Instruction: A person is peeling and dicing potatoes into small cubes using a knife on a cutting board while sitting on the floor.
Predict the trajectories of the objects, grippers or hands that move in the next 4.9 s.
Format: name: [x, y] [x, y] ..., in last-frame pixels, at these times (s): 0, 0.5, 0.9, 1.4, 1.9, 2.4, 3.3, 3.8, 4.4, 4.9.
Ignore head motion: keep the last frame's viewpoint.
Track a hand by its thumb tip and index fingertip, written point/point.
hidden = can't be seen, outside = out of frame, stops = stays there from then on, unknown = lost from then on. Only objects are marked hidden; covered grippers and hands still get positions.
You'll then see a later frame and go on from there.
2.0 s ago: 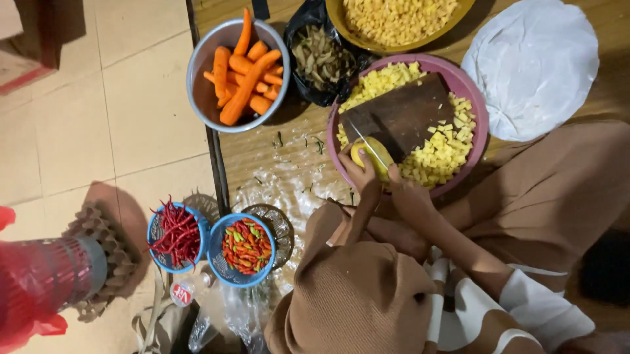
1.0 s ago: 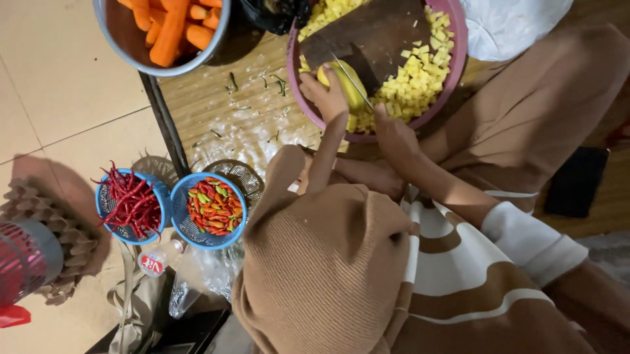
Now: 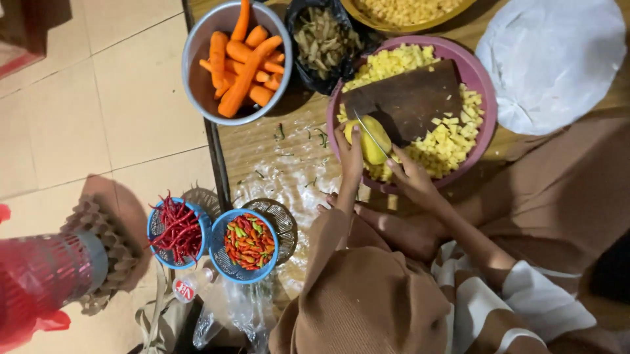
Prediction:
kitchen knife: [379, 146] [370, 162] [381, 166] [393, 174] [397, 176] [398, 177] [396, 197] [382, 174] [381, 183] [372, 178]
large peeled potato: [368, 140] [364, 140] [373, 144] [384, 154] [389, 156] [390, 160] [389, 178] [373, 159] [379, 165] [374, 168]
left hand: [355, 125]/[347, 123] [329, 131]/[347, 109] [337, 135]/[355, 112] [348, 136]/[379, 133] [355, 125]/[391, 134] [358, 129]/[393, 136] [359, 156]/[381, 153] [332, 149]/[356, 131] [346, 138]/[370, 134] [344, 147]/[367, 141]
right hand: [387, 160]/[389, 143] [391, 178]/[389, 143] [400, 184]/[399, 144] [420, 185]/[412, 152] [425, 188]/[418, 155] [428, 189]/[422, 154] [432, 204]/[426, 161] [404, 204]/[401, 159] [415, 189]/[412, 163] [413, 179]/[400, 168]

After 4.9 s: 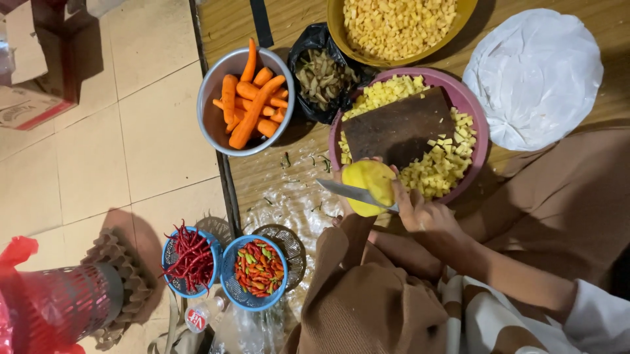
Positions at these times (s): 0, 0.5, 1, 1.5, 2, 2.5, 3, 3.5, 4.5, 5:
kitchen knife: [364, 196] [360, 193] [353, 199] [371, 152] [367, 149] [364, 148] [370, 151] [372, 147] [369, 149] [369, 156]
large peeled potato: [369, 187] [369, 192] [368, 196] [365, 162] [367, 158] [365, 159] [366, 160] [370, 161] [369, 164] [371, 171]
left hand: [340, 167]/[362, 162] [340, 172]/[360, 165] [328, 166]/[357, 151] [333, 157]/[333, 150] [377, 158]/[345, 152] [371, 159]/[343, 151] [364, 151]/[348, 148] [367, 148]/[353, 146] [366, 153]/[354, 152] [369, 147]/[351, 142]
right hand: [404, 196]/[388, 185] [410, 190]/[391, 173] [412, 187]/[394, 175] [404, 189]/[396, 154] [392, 179]/[396, 154] [388, 179]/[389, 154] [387, 181]/[391, 157] [391, 176]/[397, 152] [394, 175]/[395, 151] [395, 180]/[396, 159]

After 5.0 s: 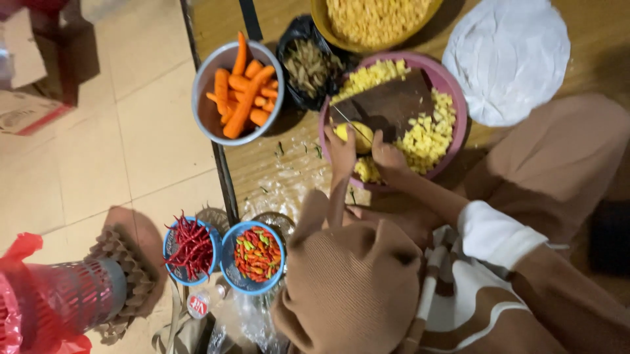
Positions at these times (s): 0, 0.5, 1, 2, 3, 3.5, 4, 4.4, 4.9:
kitchen knife: [356, 131] [358, 122] [364, 126] [374, 134] [352, 128] [354, 124] [359, 132] stops
left hand: [351, 112]/[334, 111] [369, 129]/[342, 120] [366, 127]/[340, 117] [344, 129]/[339, 128] [342, 128]/[338, 124] [340, 125]/[331, 124] [379, 93]/[373, 71] [374, 89]/[371, 78] [377, 88]/[374, 84]
right hand: [382, 152]/[382, 133] [377, 144]/[384, 132] [385, 131]/[392, 153] [390, 165]/[396, 141] [372, 175]/[372, 140] [372, 152]/[373, 140] [366, 140]/[372, 150] [370, 150]/[373, 144] [376, 152]/[377, 138]

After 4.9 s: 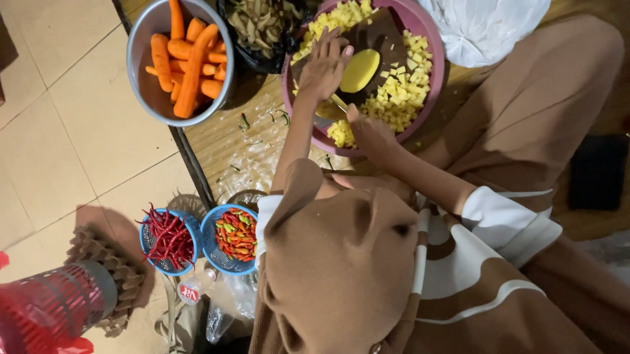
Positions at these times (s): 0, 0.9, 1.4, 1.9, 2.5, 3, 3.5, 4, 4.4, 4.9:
kitchen knife: [340, 104] [343, 102] [350, 103] [347, 101] [338, 104] [338, 111] [341, 101] [343, 103] [344, 101] [354, 98]
thin potato slice: hidden hidden hidden hidden [340, 96] [340, 99] [337, 92] [337, 95] [338, 93] [337, 81]
left hand: [349, 50]/[346, 45] [345, 50]/[347, 45] [335, 78]/[326, 73] [332, 80]/[323, 78] [320, 101]/[312, 98] [326, 108]/[309, 100] [322, 89]/[311, 90] [318, 87]/[309, 88] [320, 85]/[312, 86] [304, 103]/[303, 99]
right hand: [358, 124]/[357, 108] [361, 116]/[361, 99] [364, 119]/[360, 96] [361, 114]/[355, 94] [357, 132]/[358, 104] [356, 140]/[356, 111] [365, 124]/[361, 104] [368, 120]/[362, 98] [368, 115]/[362, 98] [371, 110]/[374, 113]

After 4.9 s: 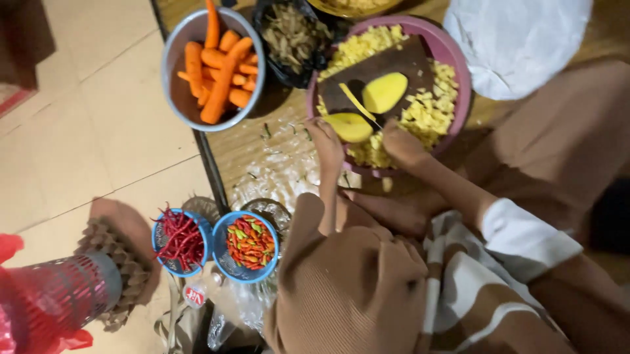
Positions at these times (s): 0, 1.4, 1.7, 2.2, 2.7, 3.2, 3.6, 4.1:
kitchen knife: [372, 120] [427, 105] [419, 111] [406, 121] [373, 130] [361, 112] [351, 111] [360, 116]
large peeled potato: [348, 127] [360, 37] stops
thin potato slice: [357, 101] [368, 86] [366, 84] [325, 110] [351, 122] [333, 106] [338, 106] [339, 107]
left hand: [323, 122]/[322, 118] [366, 64]/[332, 49] [385, 89]/[336, 57] [319, 119]/[314, 108] [343, 129]/[335, 125] [323, 119]/[316, 106] [329, 120]/[325, 104] [329, 120]/[329, 105]
right hand: [389, 134]/[391, 136] [430, 138]/[443, 138] [423, 144]/[435, 144] [412, 151]/[424, 145] [387, 152]/[391, 148] [378, 142]/[376, 131] [375, 142]/[364, 122] [379, 145]/[372, 124]

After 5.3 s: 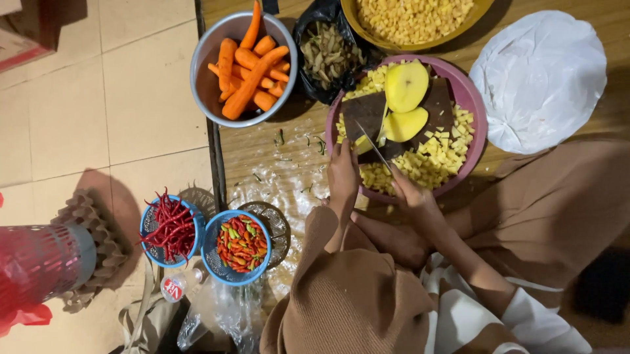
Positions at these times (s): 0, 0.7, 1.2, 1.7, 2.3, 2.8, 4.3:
kitchen knife: [377, 150] [378, 158] [368, 155] [376, 160] [368, 159] [375, 166] [376, 165]
left hand: [355, 151]/[352, 144] [352, 153]/[351, 147] [354, 151]/[350, 147] [356, 151]/[351, 150] [357, 151]/[352, 152] [348, 150]/[347, 144] [353, 165]/[352, 163]
right hand: [394, 187]/[390, 166] [395, 189]/[388, 169] [387, 188]/[379, 162] [388, 189]/[383, 165] [386, 192]/[379, 169] [392, 190]/[386, 172] [398, 202]/[383, 178]

